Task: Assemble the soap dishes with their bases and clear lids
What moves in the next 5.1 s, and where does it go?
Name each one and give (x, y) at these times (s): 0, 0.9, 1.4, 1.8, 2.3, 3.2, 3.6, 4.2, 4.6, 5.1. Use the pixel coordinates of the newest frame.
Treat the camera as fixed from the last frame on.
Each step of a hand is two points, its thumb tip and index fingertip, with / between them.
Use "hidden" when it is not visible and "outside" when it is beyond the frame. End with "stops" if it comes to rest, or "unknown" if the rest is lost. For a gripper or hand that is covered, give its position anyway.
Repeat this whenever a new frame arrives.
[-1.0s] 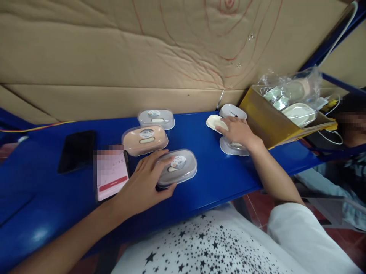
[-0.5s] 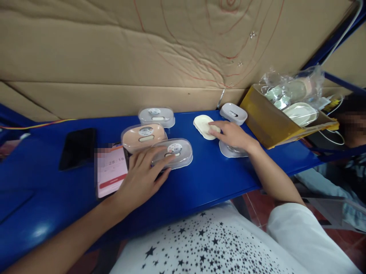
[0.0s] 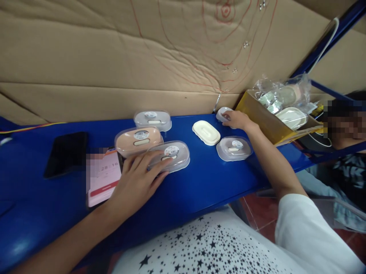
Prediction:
grey soap dish with clear lid: (169, 157) (173, 151) (196, 119) stops
cream soap dish base: (206, 132) (206, 132) (186, 163) (189, 167) hidden hidden hidden hidden hidden hidden
grey slotted soap dish tray: (227, 116) (205, 155) (189, 147) (181, 150) (178, 164) (180, 178) (177, 179) (174, 177) (174, 173) (173, 169)
clear lid with sticker: hidden (223, 126) (223, 126) (223, 126) (223, 126) (216, 132) (180, 175) (178, 172) (177, 168) (176, 164)
left hand: (164, 169)/(171, 160) (172, 163)/(173, 151) (177, 168)/(181, 149) (169, 175)/(171, 165) (169, 176)/(175, 168) (176, 198)/(178, 187) (175, 194)/(183, 169) (177, 195)/(183, 168) (177, 190)/(181, 163) (176, 187)/(176, 159)
right hand: (224, 122)/(224, 114) (212, 164)/(203, 164) (195, 153)/(184, 146) (190, 161)/(181, 155) (189, 178)/(176, 174) (217, 141)/(218, 131) (186, 191)/(181, 166) (190, 189)/(174, 166) (189, 181)/(173, 161) (190, 176)/(173, 161)

